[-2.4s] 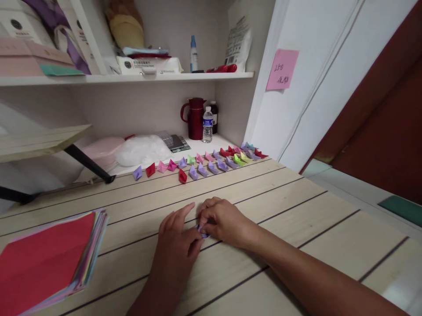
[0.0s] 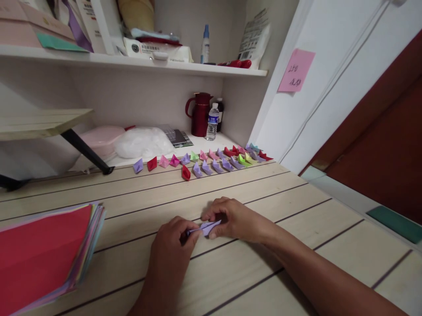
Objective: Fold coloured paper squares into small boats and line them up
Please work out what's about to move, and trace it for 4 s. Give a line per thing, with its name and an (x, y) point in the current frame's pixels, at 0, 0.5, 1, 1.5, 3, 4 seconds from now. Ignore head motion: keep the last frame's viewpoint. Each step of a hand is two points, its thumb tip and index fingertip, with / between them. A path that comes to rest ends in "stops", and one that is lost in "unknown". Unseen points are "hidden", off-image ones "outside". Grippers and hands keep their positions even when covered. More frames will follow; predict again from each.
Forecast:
lavender folded paper boat: (208, 228) (201, 228) (207, 226) (206, 228) (201, 222) (203, 236)
left hand: (196, 231)/(199, 234) (196, 228)/(196, 231) (193, 226)/(192, 219) (197, 235)/(196, 237) (196, 226)/(192, 224) (194, 230)/(187, 250)
right hand: (208, 241)/(205, 225) (201, 233)/(203, 229) (211, 227)/(211, 224) (211, 232)/(209, 227) (205, 220)/(210, 217) (202, 237)/(201, 224)

